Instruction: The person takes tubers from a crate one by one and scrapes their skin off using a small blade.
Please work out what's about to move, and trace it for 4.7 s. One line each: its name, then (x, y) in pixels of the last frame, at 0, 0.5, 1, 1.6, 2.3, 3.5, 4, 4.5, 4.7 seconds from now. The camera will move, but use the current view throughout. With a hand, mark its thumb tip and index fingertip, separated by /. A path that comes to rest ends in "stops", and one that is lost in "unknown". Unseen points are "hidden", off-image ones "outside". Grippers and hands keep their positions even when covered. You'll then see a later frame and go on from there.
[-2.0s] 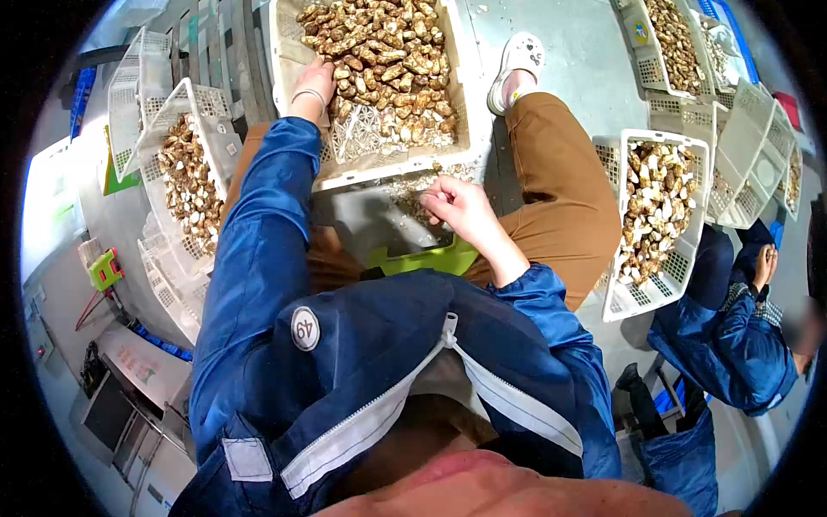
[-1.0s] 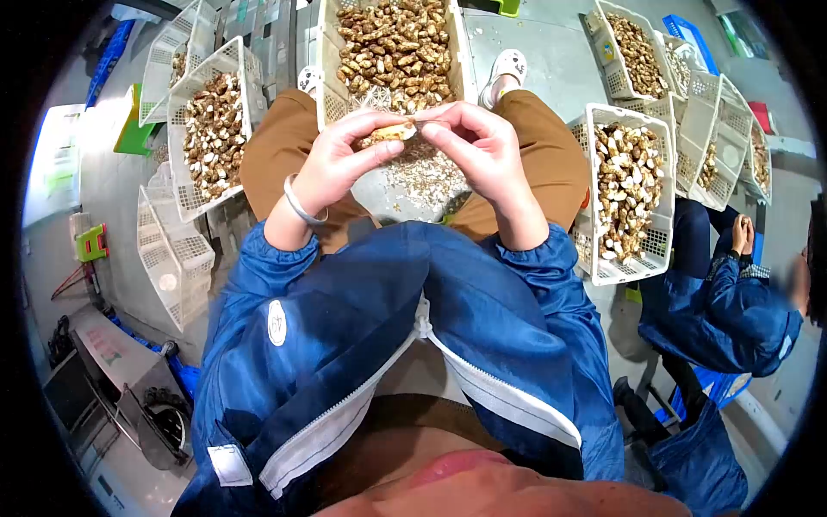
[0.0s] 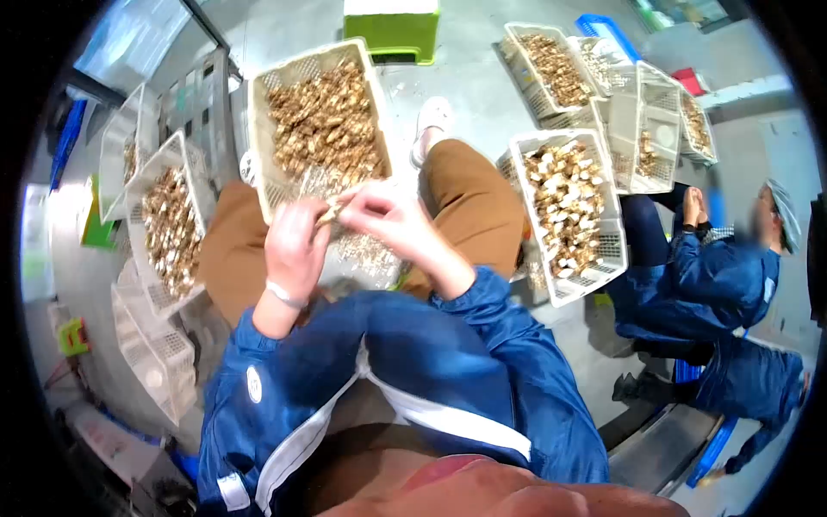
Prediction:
small brown tuber: (331, 212) (327, 214) (324, 218) (237, 218) hidden hidden hidden hidden hidden
small brown tuber: hidden hidden hidden hidden (288, 140) (313, 222) (314, 214) (313, 213) (313, 206)
left hand: (327, 222)/(326, 205) (330, 226)/(331, 204) (330, 231)/(325, 207) (240, 229)/(229, 209) (298, 144)/(288, 142) (317, 236)/(316, 200) (314, 229)/(314, 188) (316, 223)/(310, 184) (316, 218)/(310, 182)
right hand: (348, 213)/(350, 212) (347, 222)/(350, 216) (343, 220)/(345, 214) (338, 208)/(344, 210) (362, 193)/(366, 196) (339, 218)/(341, 216) (332, 214)/(335, 210) (341, 197)/(342, 201) (333, 208)/(339, 207)

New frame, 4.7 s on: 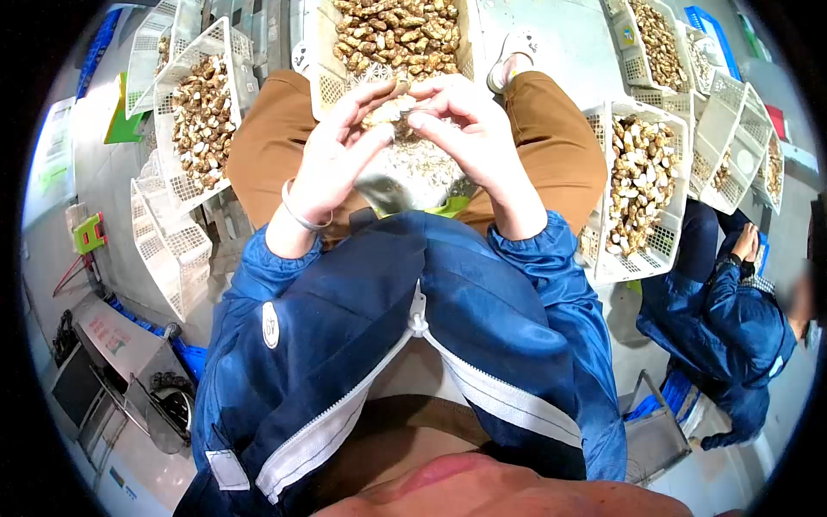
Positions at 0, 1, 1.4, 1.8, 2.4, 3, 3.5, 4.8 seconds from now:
small metal blade: (411, 111) (431, 109) (428, 105) (410, 108) (423, 108) (404, 115) (426, 106) (433, 123)
left hand: (388, 130)/(387, 83) (385, 120)/(390, 82) (388, 129)/(386, 83) (385, 129)/(387, 84) (387, 123)/(391, 88) (386, 130)/(383, 84) (385, 134)/(377, 72) (370, 54)/(365, 44)
right hand: (414, 122)/(421, 121) (432, 108)/(429, 109) (425, 114)/(426, 116) (414, 122)/(418, 122) (423, 116)/(423, 116) (415, 122)/(417, 119) (427, 109)/(424, 111) (437, 130)/(444, 127)

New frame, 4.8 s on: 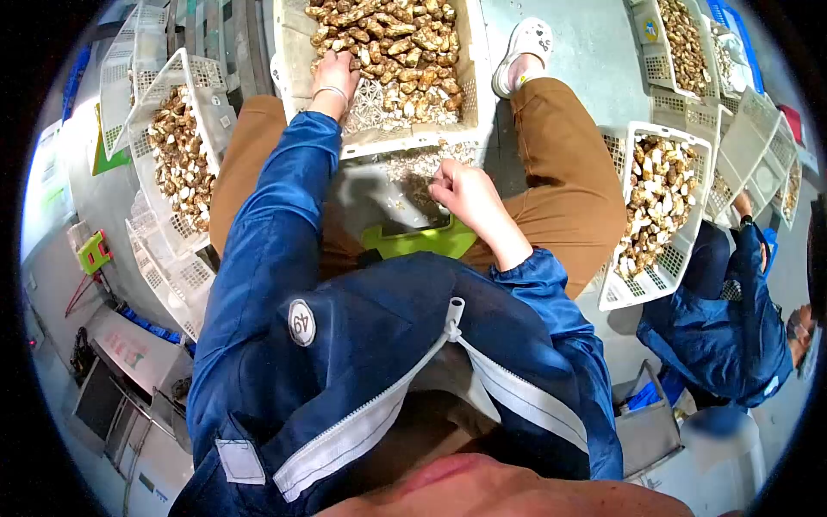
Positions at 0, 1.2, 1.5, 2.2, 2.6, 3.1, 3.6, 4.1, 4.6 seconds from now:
small metal blade: (430, 178) (426, 276) (419, 252) (416, 231) (408, 231) (400, 239) (414, 250) (405, 269) (420, 212)
small brown tuber: (340, 52) (376, 286) (377, 254) (378, 238) (379, 237) (373, 240) (374, 245) (370, 254) (233, 222)
left hand: (354, 72)/(347, 59) (381, 305)/(387, 258) (378, 274)/(386, 223) (368, 247)/(388, 207) (361, 237)/(385, 208) (352, 229)/(381, 208) (358, 229)/(390, 227) (362, 229)/(380, 252) (214, 221)/(229, 211)
right hand: (434, 188)/(443, 183) (431, 284)/(429, 278) (421, 261)/(423, 257) (419, 243)/(422, 238) (417, 244)/(420, 240) (414, 254)/(415, 248) (420, 255)/(427, 255) (413, 273)/(419, 269) (419, 217)/(430, 222)

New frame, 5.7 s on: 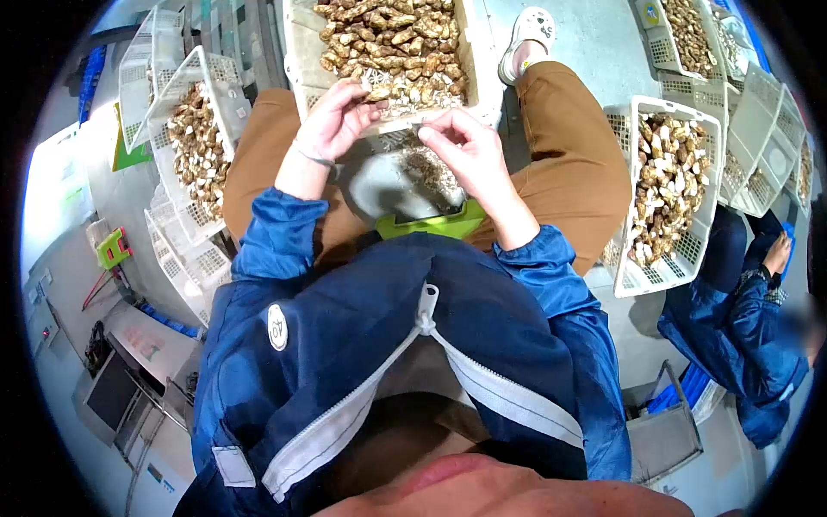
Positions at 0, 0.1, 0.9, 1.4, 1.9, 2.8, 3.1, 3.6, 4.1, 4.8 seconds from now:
small metal blade: (419, 128) (406, 131) (397, 222) (412, 199) (392, 196) (397, 209) (408, 200) (397, 194) (398, 182) (418, 155)
small brown tuber: (372, 94) (378, 120) (365, 222) (366, 196) (368, 188) (362, 204) (366, 204) (366, 198) (358, 202) hidden
left hand: (360, 84)/(368, 78) (361, 111)/(371, 101) (372, 237)/(371, 197) (373, 217)/(374, 173) (362, 203)/(366, 163) (363, 220)/(362, 166) (362, 218)/(371, 165) (371, 213)/(363, 166) (359, 217)/(347, 171) (369, 52)/(358, 49)
right hand: (425, 138)/(431, 139) (417, 150)/(425, 146) (407, 232)/(415, 226) (417, 205)/(418, 202) (401, 212)/(411, 206) (408, 217)/(412, 213) (413, 208)/(415, 203) (404, 212)/(414, 207) (406, 200)/(414, 199) (423, 160)/(431, 161)

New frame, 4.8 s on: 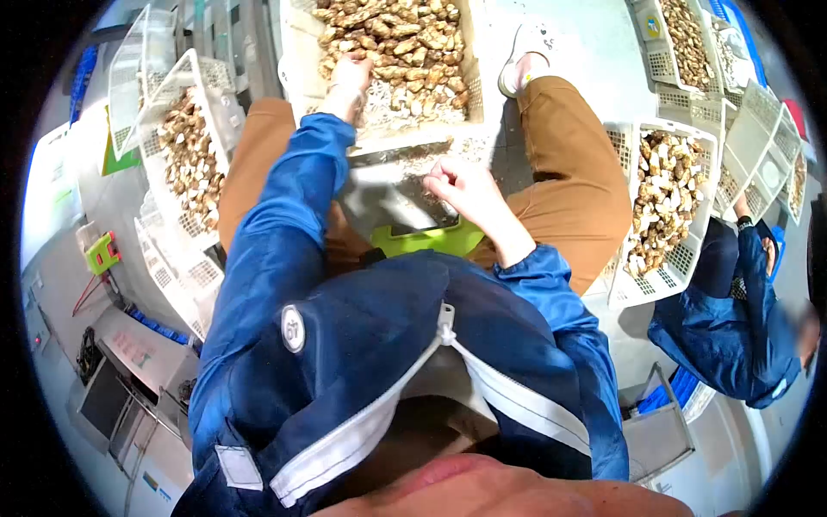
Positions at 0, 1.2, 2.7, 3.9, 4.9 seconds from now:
small metal blade: (425, 177) (418, 276) (431, 304) (400, 225) (419, 224)
small brown tuber: (358, 57) (385, 268) (388, 306) (380, 221) (388, 220)
left hand: (371, 61)/(358, 57) (399, 292)/(401, 232) (400, 324)/(404, 281) (386, 234)/(390, 185) (373, 225)/(395, 201)
right hand: (430, 183)/(438, 184) (423, 296)/(426, 286) (432, 314)/(436, 303) (413, 230)/(419, 221) (425, 232)/(429, 226)

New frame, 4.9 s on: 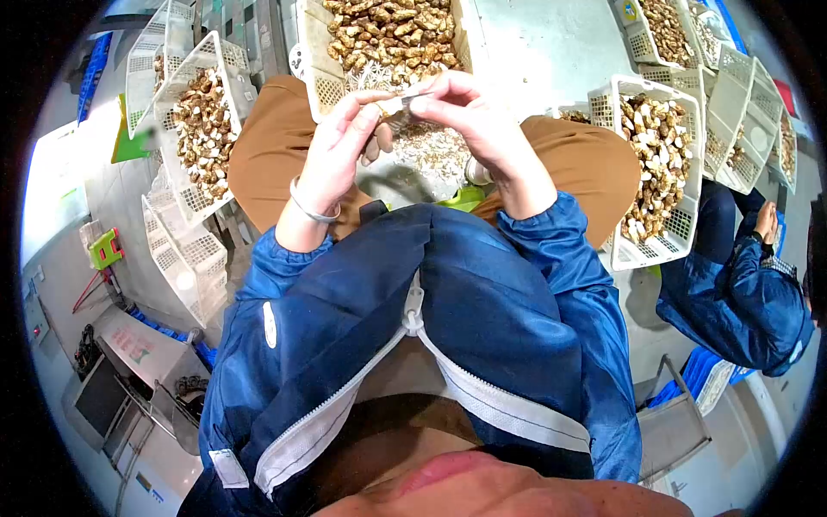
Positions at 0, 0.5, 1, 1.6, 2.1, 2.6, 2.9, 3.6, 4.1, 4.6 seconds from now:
small metal blade: (411, 102) (415, 98) (421, 105) (429, 101) (411, 86) (420, 119) (424, 112) (424, 100) (401, 113) (400, 121)
small brown tuber: (385, 110) (385, 112) (287, 115) hidden hidden hidden hidden hidden hidden hidden
small brown tuber: hidden hidden hidden (380, 50) (397, 83) (390, 130) (391, 125) (391, 114) (379, 115) (338, 142)
left hand: (373, 109)/(392, 99) (365, 100)/(396, 107) (261, 117)/(289, 115) (389, 54)/(375, 51) (389, 88)/(401, 71) (400, 143)/(404, 107) (392, 140)/(399, 108) (388, 123)/(402, 103) (381, 115)/(395, 104) (327, 115)/(341, 119)
right hand: (416, 107)/(420, 106) (416, 104)/(421, 107) (418, 114)/(426, 118) (431, 107)/(440, 109) (422, 92)/(432, 90) (430, 126)/(434, 128) (429, 122)/(433, 121) (424, 112)/(430, 115) (414, 115)/(416, 114) (405, 123)/(414, 127)

